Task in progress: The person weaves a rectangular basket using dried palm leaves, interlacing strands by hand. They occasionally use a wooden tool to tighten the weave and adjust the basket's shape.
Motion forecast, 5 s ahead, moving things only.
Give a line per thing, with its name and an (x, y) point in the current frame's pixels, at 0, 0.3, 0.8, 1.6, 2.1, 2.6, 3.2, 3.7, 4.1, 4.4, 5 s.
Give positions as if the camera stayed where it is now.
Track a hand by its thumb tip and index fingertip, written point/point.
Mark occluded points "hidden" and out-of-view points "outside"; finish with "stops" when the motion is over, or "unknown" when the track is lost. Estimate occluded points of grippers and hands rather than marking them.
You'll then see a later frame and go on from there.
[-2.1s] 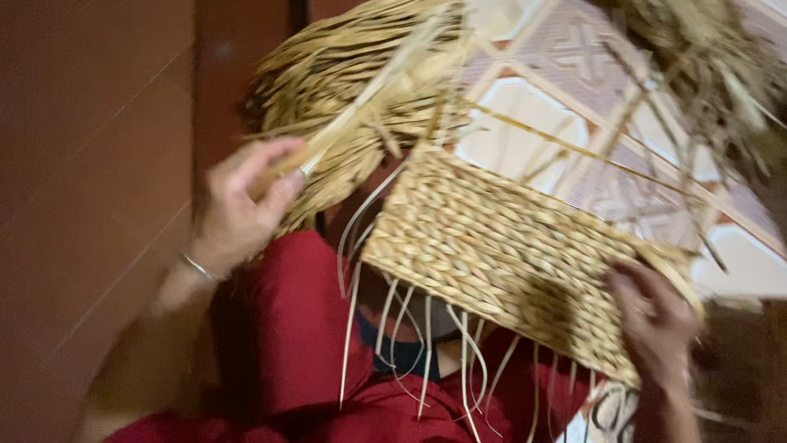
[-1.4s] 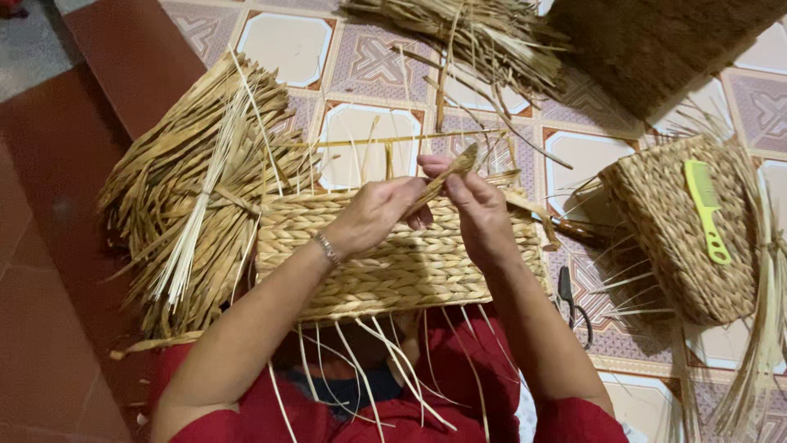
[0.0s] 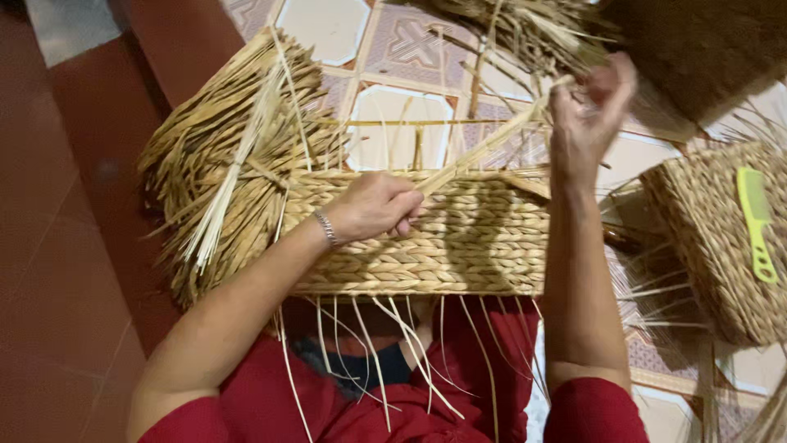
long dried palm leaf strip: (437, 182) (427, 186) (369, 159) (370, 175) (377, 178) (387, 190) (391, 192) (391, 177) (367, 163) (344, 155) (382, 169)
left hand: (425, 196)/(420, 217) (417, 202)/(419, 184) (322, 154)/(335, 138) (339, 164)/(338, 155) (352, 178)/(354, 183) (373, 196)/(371, 199) (389, 201)/(386, 185) (372, 186)/(374, 173) (305, 168)/(307, 169) (253, 158)/(251, 162) (361, 174)/(364, 176)
right hand: (555, 86)/(582, 65) (433, 186)/(427, 156) (402, 171)/(398, 163) (393, 181)/(392, 179) (394, 185)/(392, 176) (399, 186)/(403, 184) (398, 190)/(399, 183) (413, 165)/(410, 158) (434, 148)/(434, 148) (430, 152)/(434, 148) (418, 175)/(417, 159)

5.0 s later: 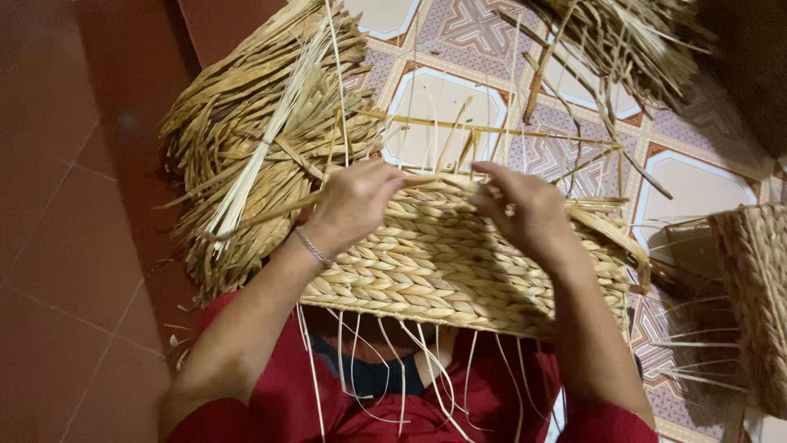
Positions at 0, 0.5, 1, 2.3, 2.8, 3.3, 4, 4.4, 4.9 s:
long dried palm leaf strip: (430, 182) (455, 195) (445, 200) (447, 220) (451, 221) (451, 231) (451, 237) (442, 217) (451, 234)
left hand: (405, 184)/(408, 185) (417, 196)/(420, 193) (394, 192)/(403, 194) (424, 213)/(423, 205) (434, 232)/(429, 237) (439, 236)/(434, 235) (452, 244)/(453, 230) (434, 212)/(438, 216) (436, 239)/(455, 223)
right hand: (471, 197)/(472, 178) (496, 210)/(486, 192) (485, 219)/(482, 229) (469, 228)/(468, 226) (470, 223)/(470, 220) (468, 229)/(466, 227) (459, 232)/(460, 232) (466, 224)/(466, 214) (534, 200)/(516, 187)

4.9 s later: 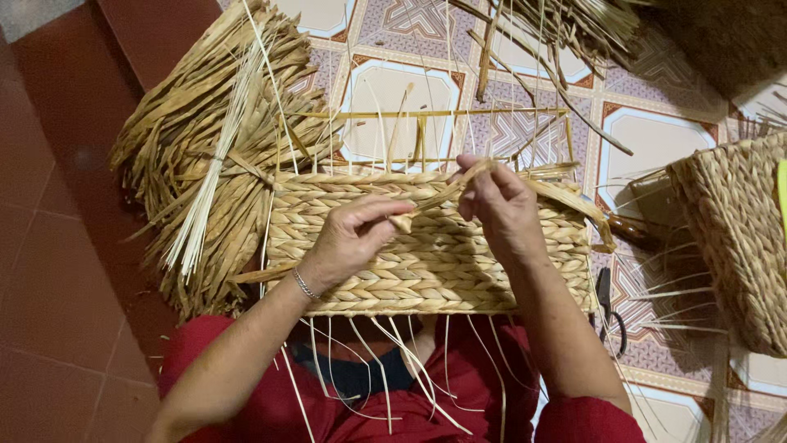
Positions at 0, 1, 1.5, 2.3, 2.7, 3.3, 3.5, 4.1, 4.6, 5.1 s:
long dried palm leaf strip: (406, 219) (418, 221) (416, 235) (452, 218) (449, 185) (442, 175) (445, 169) (540, 178) (584, 193) (658, 246)
left hand: (392, 226)/(408, 207) (413, 232)/(417, 243) (408, 245)/(405, 263) (423, 243)/(423, 261) (422, 223)/(425, 243) (429, 212)/(431, 235) (430, 210)/(434, 233) (438, 271)/(440, 291) (438, 294)/(439, 309) (431, 322)/(432, 322)
right hand: (480, 172)/(464, 163) (474, 175)/(467, 181) (528, 151)/(520, 151) (590, 101)/(584, 101) (452, 180)/(434, 189) (477, 125)/(461, 144) (497, 97)/(478, 117) (672, 65)/(636, 83) (748, 85)/(699, 88) outside

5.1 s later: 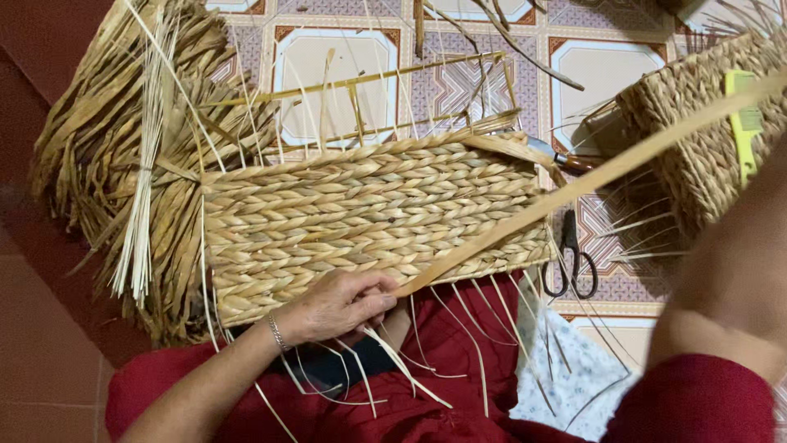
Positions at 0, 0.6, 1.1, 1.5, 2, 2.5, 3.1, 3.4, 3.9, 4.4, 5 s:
long dried palm leaf strip: (603, 176) (694, 101) (694, 96) (694, 100) (668, 122) (660, 126) (686, 113) (681, 124) (681, 124) (681, 124) (694, 125)
short bent dried palm leaf strip: (516, 149) (516, 149) (516, 149) (516, 149) (516, 149) (526, 148) (531, 65) (549, 93) (546, 140) (550, 129) (597, 95)
left hand: (391, 294)/(394, 293) (454, 121)/(450, 112) (458, 144)/(459, 139) (455, 149)/(457, 146) (453, 130)/(446, 110) (457, 134)/(462, 139) (473, 154)/(477, 140) (486, 116)/(475, 133) (479, 145)/(472, 147) (468, 129)/(457, 98) (481, 153)/(493, 125)
right hand: outside (552, 99)/(557, 99) (488, 132)/(506, 131) (478, 140)/(492, 141) (489, 140)/(493, 140) (516, 172)/(527, 158) (517, 80)/(513, 86) (526, 111)/(529, 118) (490, 131)/(513, 132) (517, 143)/(527, 139) (566, 133)/(563, 131)

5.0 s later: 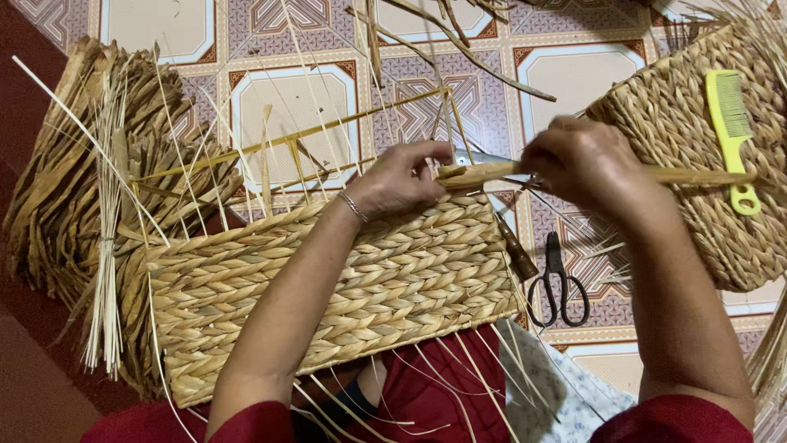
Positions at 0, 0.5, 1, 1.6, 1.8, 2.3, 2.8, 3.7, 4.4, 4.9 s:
long dried palm leaf strip: (646, 175) (640, 107) (656, 154) (629, 166) (631, 180) (636, 204) stops
short bent dried palm leaf strip: (480, 185) (480, 185) (527, 144) (506, 181) (510, 202) (525, 201) (540, 175) (449, 122) (543, 142) (548, 128)
left hand: (443, 188)/(454, 156) (442, 176)/(459, 173) (456, 160)/(451, 154) (450, 182)/(441, 180) (444, 156)/(436, 160) (455, 153)/(446, 156) (449, 158)/(431, 128) (470, 161)/(455, 173) (463, 159)/(461, 161) (466, 159)/(459, 168)
right hand: (530, 162)/(527, 159) (510, 116)/(534, 111) (503, 150)/(511, 150) (461, 168)/(483, 161) (466, 173)/(487, 173) (477, 195)/(479, 161) (492, 160)/(493, 167) (477, 130)/(462, 120) (570, 130)/(567, 129) (479, 167)/(493, 138)

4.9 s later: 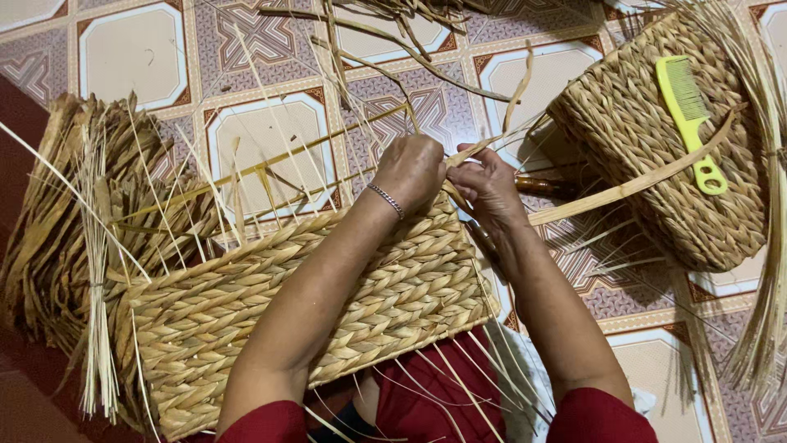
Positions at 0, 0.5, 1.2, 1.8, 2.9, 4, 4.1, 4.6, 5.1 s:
short bent dried palm leaf strip: (504, 129) (506, 131) (522, 173) (485, 176) stops
bundle of thin white strips: (95, 283) (95, 283) (95, 283) hidden (117, 230) (214, 190) (224, 191) outside (75, 311)
single thin white strip: hidden hidden hidden hidden hidden hidden (338, 26) outside (572, 14)
left hand: (436, 168)/(430, 178) (438, 165)/(433, 166) (447, 163)/(437, 169) (407, 214)/(413, 199) (125, 290)/(98, 287) (125, 308)/(111, 312) (129, 310)/(115, 313) (24, 321)/(24, 326) (64, 272)/(51, 257)
right hand: (448, 174)/(460, 145) (449, 177)/(453, 153) (472, 165)/(469, 172) (712, 189)/(708, 188) (442, 151)/(441, 112) outside outside outside outside

